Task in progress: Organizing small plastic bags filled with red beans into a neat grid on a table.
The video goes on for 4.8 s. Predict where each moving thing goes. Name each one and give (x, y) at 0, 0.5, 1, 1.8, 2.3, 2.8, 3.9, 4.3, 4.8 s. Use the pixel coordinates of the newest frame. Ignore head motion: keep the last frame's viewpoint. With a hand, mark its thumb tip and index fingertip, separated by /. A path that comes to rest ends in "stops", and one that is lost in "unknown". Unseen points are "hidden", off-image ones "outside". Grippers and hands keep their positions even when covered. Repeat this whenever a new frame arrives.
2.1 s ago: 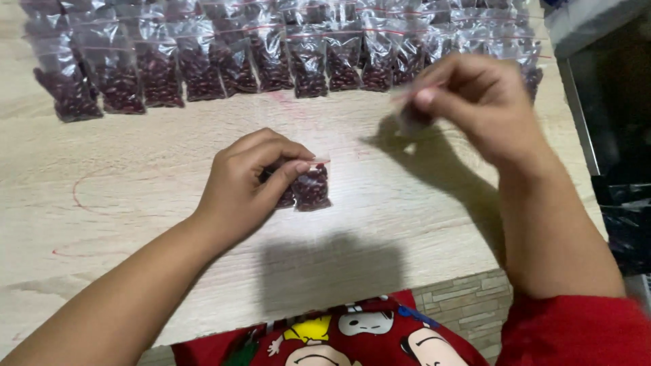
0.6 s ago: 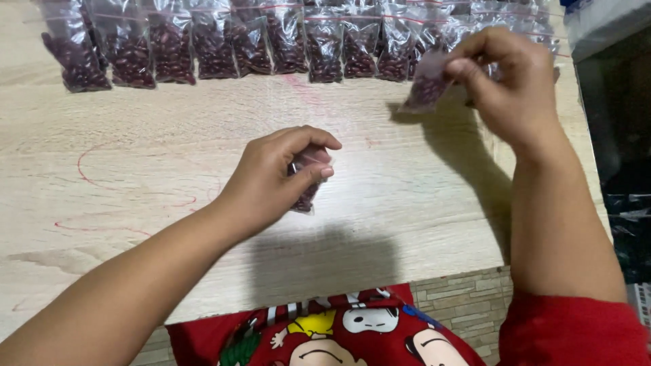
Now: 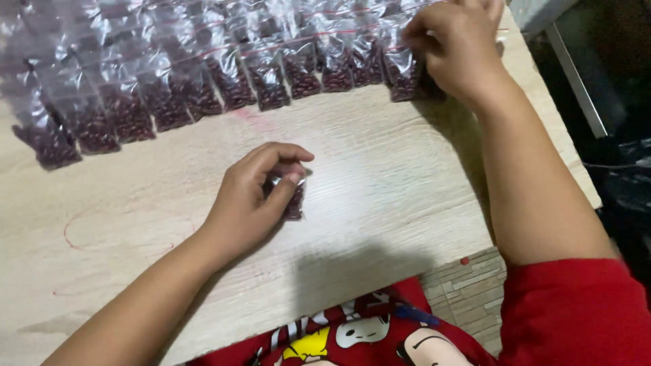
small bag of red beans: (403, 69) (426, 77) stops
small bag of red beans: (290, 194) (374, 87) (396, 81) stops
small bag of red beans: hidden hidden hidden hidden hidden hidden (238, 240) (265, 181) hidden
small bag of red beans: hidden hidden hidden hidden hidden hidden (210, 262) (222, 221) (333, 88)
left hand: (297, 174)/(312, 157) (375, 56)/(395, 40) (426, 100)/(437, 30) outside outside outside (223, 229)/(219, 231) (243, 211)/(243, 193) (236, 199)/(231, 170)
right hand: (414, 40)/(407, 41) (445, 5)/outside outside (443, 24)/(469, 0) (272, 244)/(241, 234) (272, 224)/(250, 205) (249, 243)/(222, 169) (266, 169)/(263, 163) (344, 65)/(332, 72)

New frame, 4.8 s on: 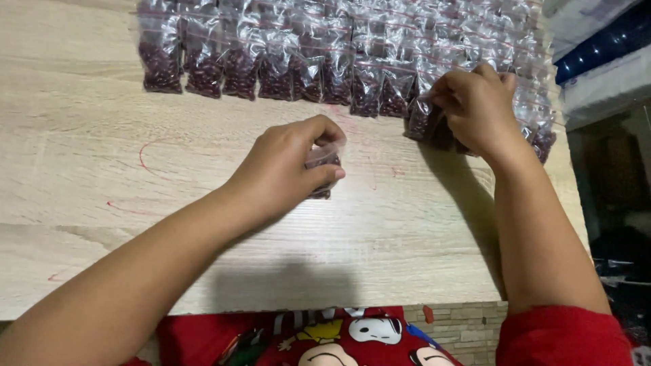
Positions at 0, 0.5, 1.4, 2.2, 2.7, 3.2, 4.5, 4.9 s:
small bag of red beans: (323, 165) (344, 172) (342, 163) (392, 121) (396, 110) stops
small bag of red beans: (320, 190) (321, 190) (321, 190) (321, 190) (320, 176) (362, 130) (366, 106) (366, 106)
left hand: (341, 174)/(343, 149) (349, 154)/(350, 159) (355, 136)/(355, 137) (412, 91)/(406, 97) (316, 149)/(307, 141) (366, 116)/(368, 100) unknown
right hand: (441, 101)/(429, 103) (411, 109)/(409, 100) (340, 209)/(331, 181) (338, 287)/(341, 287) (346, 272)/(338, 284) (348, 272)/(340, 280) unknown

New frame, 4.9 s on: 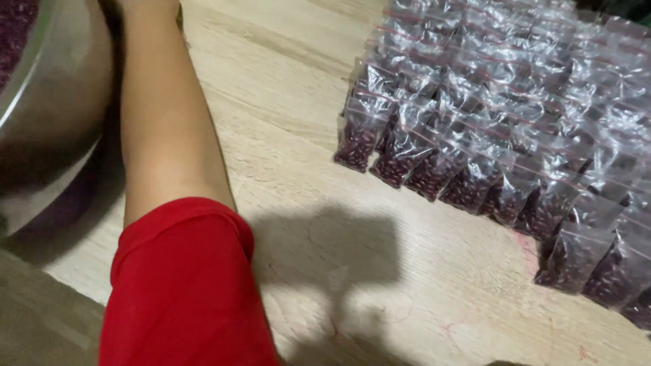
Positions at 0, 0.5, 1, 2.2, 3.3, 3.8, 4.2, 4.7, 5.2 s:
small bag of red beans: hidden hidden hidden (362, 253) outside outside outside (548, 325) (528, 272)

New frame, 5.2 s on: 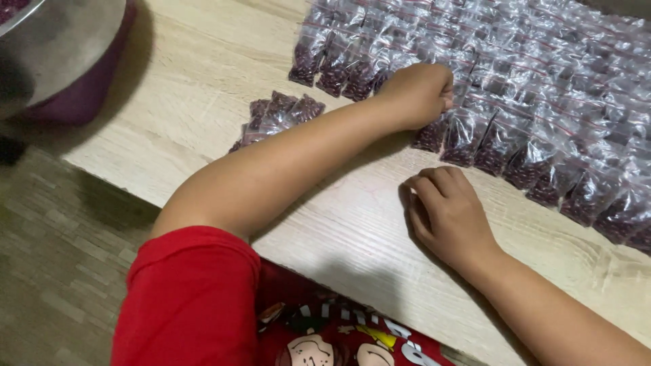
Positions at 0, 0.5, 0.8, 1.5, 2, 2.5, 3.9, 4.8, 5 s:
small bag of red beans: (306, 110) (306, 110) (307, 111) (309, 112) (329, 105) (412, 116) stops
small bag of red beans: (282, 108) (282, 108) (282, 108) (282, 108) (282, 108) (282, 108) (301, 107) (387, 107) (387, 107)
left hand: (450, 102)/(442, 109) (444, 106)/(453, 105) (449, 90)/(447, 70) (296, 153)/(308, 124) (327, 84)/(322, 86) (420, 80)/(422, 89) (296, 89)/(296, 89) (403, 70)/(404, 59) (367, 95)/(360, 83)
right hand: (410, 194)/(410, 186) (416, 190)/(414, 173) (413, 190)/(411, 177) (415, 194)/(408, 185) (409, 198)/(406, 184) stops

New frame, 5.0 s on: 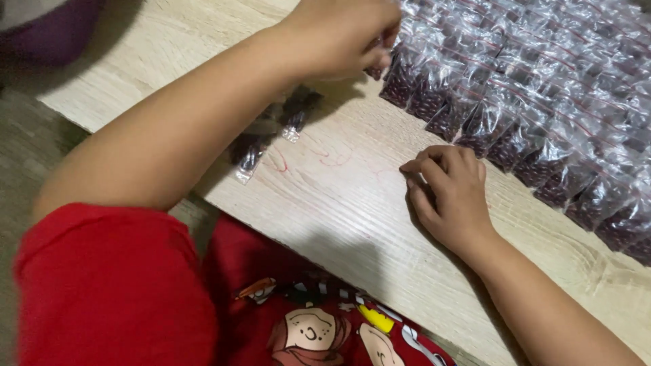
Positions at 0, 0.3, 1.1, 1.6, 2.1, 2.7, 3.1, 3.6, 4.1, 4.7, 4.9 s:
small bag of red beans: (298, 110) (309, 102) (355, 74) (373, 72) (368, 78) stops
small bag of red beans: (261, 66) (261, 66) (261, 66) (261, 66) (265, 72) (269, 79) (334, 70) (342, 67) (348, 68) (335, 63) (335, 63)
left hand: (382, 67)/(377, 53) (278, 136)/(295, 120) (365, 44)/(359, 45) (383, 37)/(395, 43) (308, 103)/(308, 71) (254, 68)/(267, 70) (328, 37)/(341, 47) (360, 39)/(371, 13) (327, 73)/(350, 36) (238, 127)/(262, 110) (270, 110)/(265, 100)

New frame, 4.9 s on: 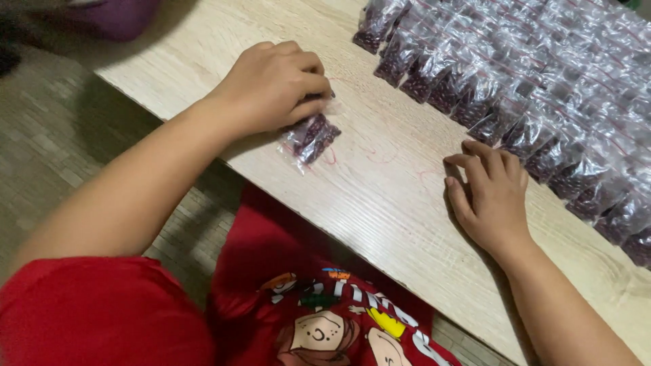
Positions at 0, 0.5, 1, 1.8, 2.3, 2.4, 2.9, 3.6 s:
small bag of red beans: (315, 103) (361, 45) (371, 43) stops
small bag of red beans: (316, 142) (316, 142) (316, 142) (316, 142) (315, 133) (318, 135) (463, 148) (464, 94)
small bag of red beans: (296, 134) (296, 134) (296, 134) (300, 113) (297, 107) (299, 108) (326, 127) (384, 87)
left hand: (328, 103)/(323, 92) (374, 9)/(374, 17) (375, 47)/(362, 17) (281, 147)/(289, 115) (281, 123)/(284, 115) (280, 125)/(282, 120) (312, 80)/(308, 86) (393, 80)/(393, 73)
right hand: (452, 180)/(451, 160) (450, 179)/(448, 160) (451, 180)/(450, 160) (384, 202)/(385, 183) (308, 169)/(311, 150) (310, 167)/(313, 157) (500, 130)/(498, 128) (493, 68)/(492, 76)

